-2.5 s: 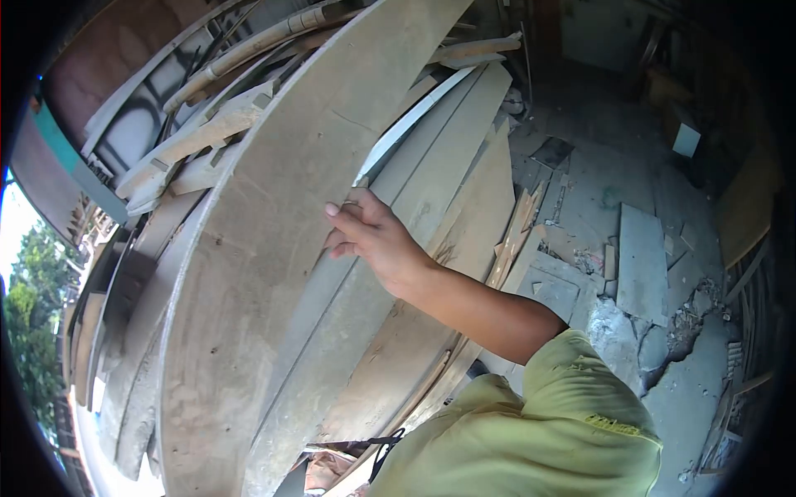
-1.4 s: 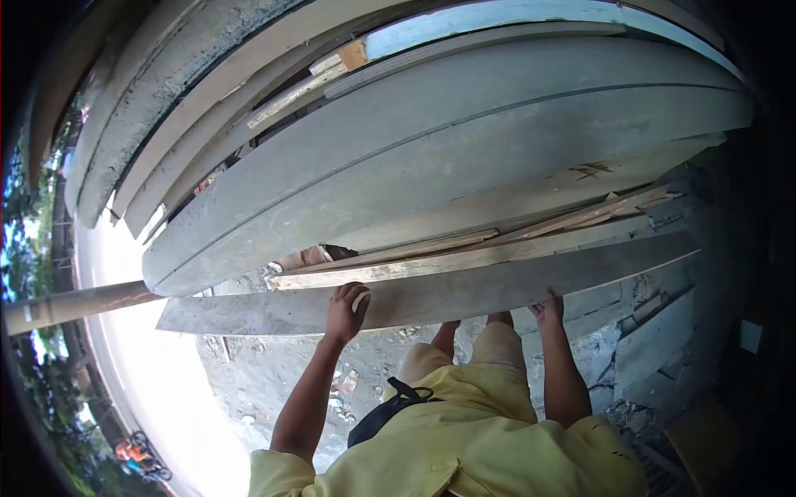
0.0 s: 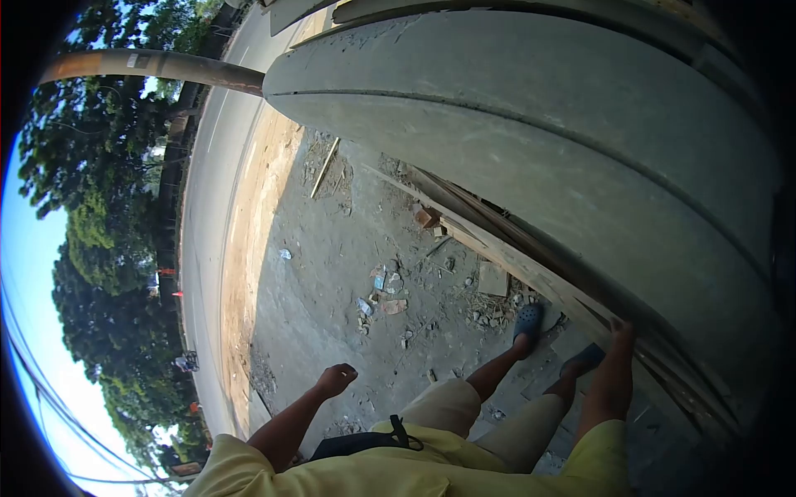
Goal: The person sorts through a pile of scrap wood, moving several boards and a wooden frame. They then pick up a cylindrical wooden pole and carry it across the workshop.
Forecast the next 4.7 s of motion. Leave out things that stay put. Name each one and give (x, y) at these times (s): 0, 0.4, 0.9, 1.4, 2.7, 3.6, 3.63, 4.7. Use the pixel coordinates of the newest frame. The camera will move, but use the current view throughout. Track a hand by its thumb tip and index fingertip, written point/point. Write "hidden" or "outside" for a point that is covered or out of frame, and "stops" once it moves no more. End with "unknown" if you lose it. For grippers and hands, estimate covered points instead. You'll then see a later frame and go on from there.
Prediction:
long flat plywood board: (529, 273) (552, 278) (572, 324) stops
right hand: (613, 317)/(623, 310) (628, 318)/(626, 316) (623, 436)/(620, 432) unknown

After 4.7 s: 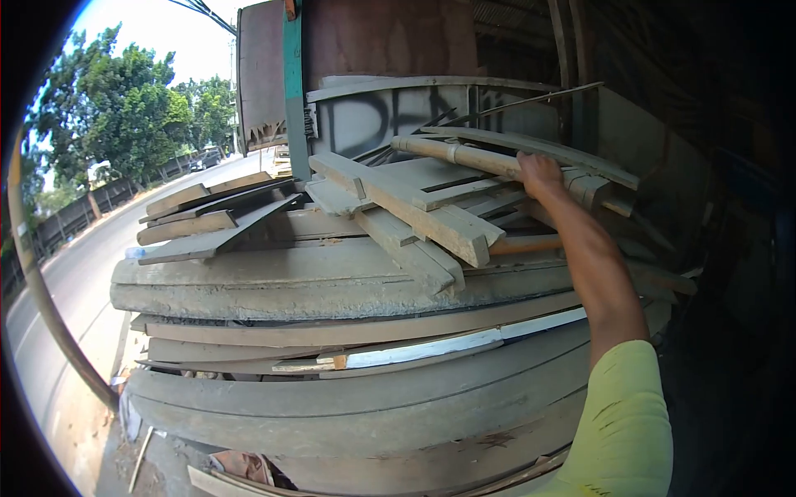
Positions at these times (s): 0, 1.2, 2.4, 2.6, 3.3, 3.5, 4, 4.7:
wooden frame with rounded pole rail: (498, 159) (589, 228) hidden hidden hidden hidden (513, 178) (519, 145)
left hand: outside/(314, 496) outside unknown
right hand: (528, 173)/(524, 158) (604, 256)/(595, 217) unknown

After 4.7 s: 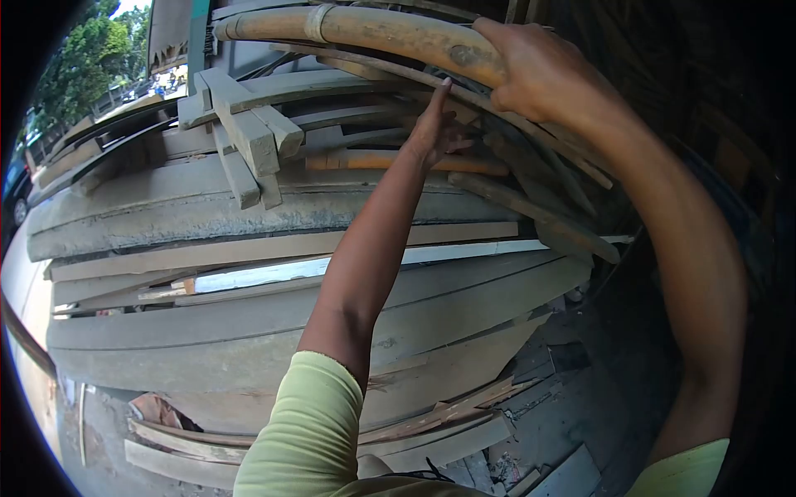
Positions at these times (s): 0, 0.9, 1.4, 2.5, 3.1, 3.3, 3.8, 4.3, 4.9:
wooden frame with rounded pole rail: (392, 43) (517, 172) (575, 276) outside hidden hidden hidden hidden hidden
left hand: (450, 86)/(454, 103) (534, 183)/(539, 192) (590, 245)/(596, 249) unknown
right hand: (504, 84)/(487, 35) (620, 337)/(630, 277) unknown

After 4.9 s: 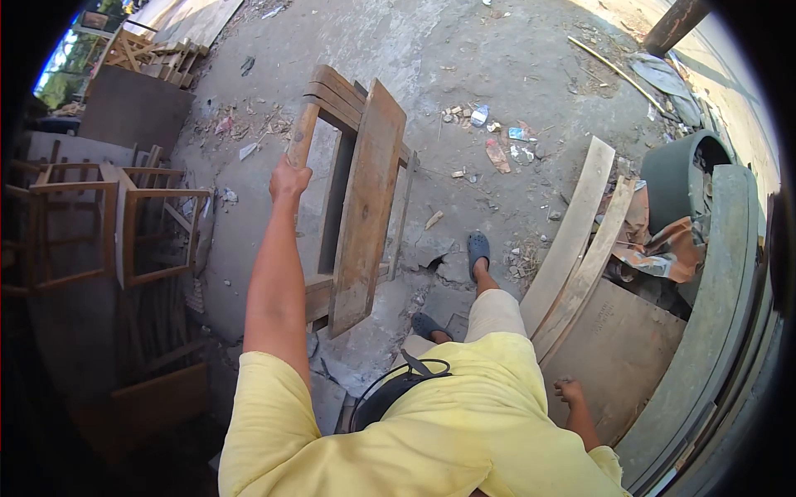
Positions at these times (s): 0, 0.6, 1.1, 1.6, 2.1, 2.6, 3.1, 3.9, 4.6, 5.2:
wooden frame with rounded pole rail: (348, 205) (359, 177) (349, 142) (313, 98) (249, 18) (207, 2) outside (174, 4) (160, 21) (157, 35)
left hand: (305, 172)/(289, 159) (317, 162)/(298, 155) (325, 162)/(309, 160) (292, 122)/(281, 127) (228, 29)/(220, 40) (197, 9)/(191, 17) (184, 4)/(180, 10) (168, 8)/(166, 12) (157, 24)/(157, 26) (153, 38)/(153, 39)
right hand: (557, 382)/(559, 380) (602, 261)/(601, 257) (579, 151)/(578, 147) (515, 34)/(516, 35) outside outside outside outside outside outside

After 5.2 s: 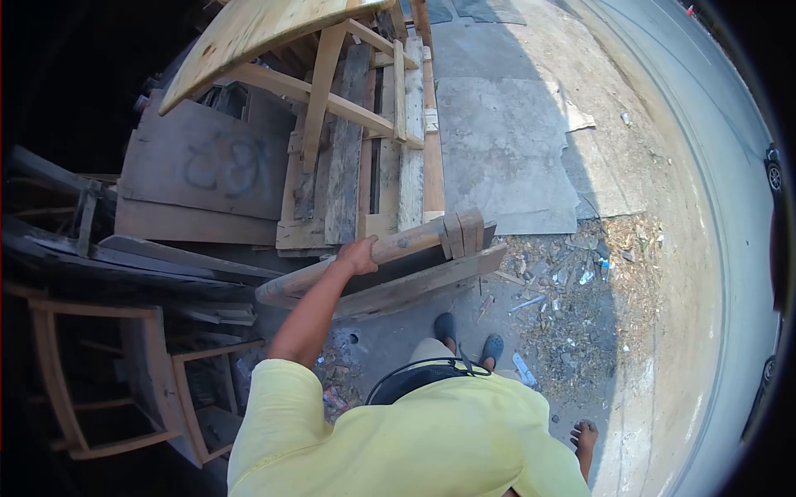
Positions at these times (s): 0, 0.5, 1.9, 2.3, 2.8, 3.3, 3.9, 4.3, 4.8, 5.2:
wooden frame with rounded pole rail: (392, 263) (378, 288) hidden hidden hidden hidden hidden hidden hidden hidden
left hand: (373, 265)/(374, 243) (380, 307)/(362, 281) outside outside outside outside outside unknown
right hand: (582, 422)/(581, 421) (605, 402)/(605, 400) (337, 460)/(340, 455) outside outside outside outside outside outside unknown

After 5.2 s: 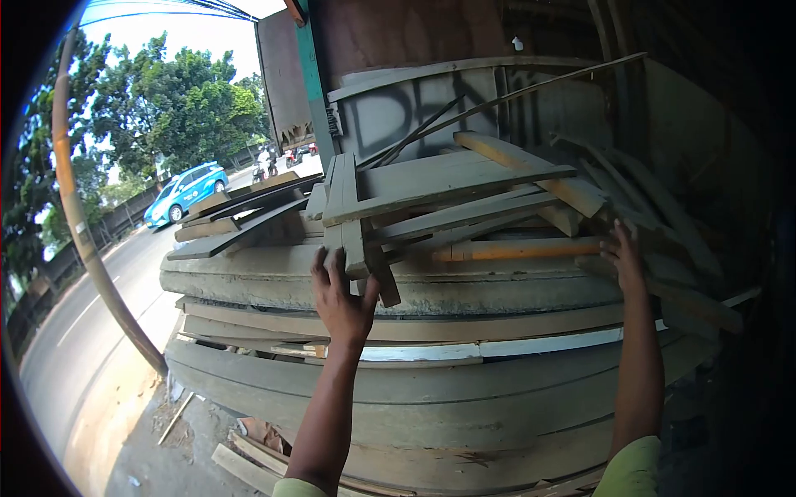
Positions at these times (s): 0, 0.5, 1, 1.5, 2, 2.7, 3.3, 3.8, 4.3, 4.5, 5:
wooden frame with square legs and slats: (450, 186) (438, 190) (439, 184) (436, 186) (437, 187) (397, 189) (299, 205) (298, 207) (300, 197) (300, 181) (257, 208)
left hand: (369, 277)/(341, 249) (339, 275)/(310, 250) (325, 275)/(297, 250) (305, 255)/(273, 236) (308, 251)/(280, 241) (248, 224)/(233, 210) (171, 232)/(169, 221) (170, 228)/(169, 216) (162, 210)/(161, 197) (157, 197)/(157, 182) (146, 234)/(143, 224)
right hand: (614, 224)/(619, 223) (603, 216)/(608, 213) (610, 221)/(608, 211) (585, 229)/(592, 225) (590, 226)/(588, 221) (551, 219)/(544, 227) (341, 232)/(356, 254) (339, 256)/(353, 273) (362, 259)/(359, 273) (354, 265)/(343, 278) (249, 254)/(269, 257)

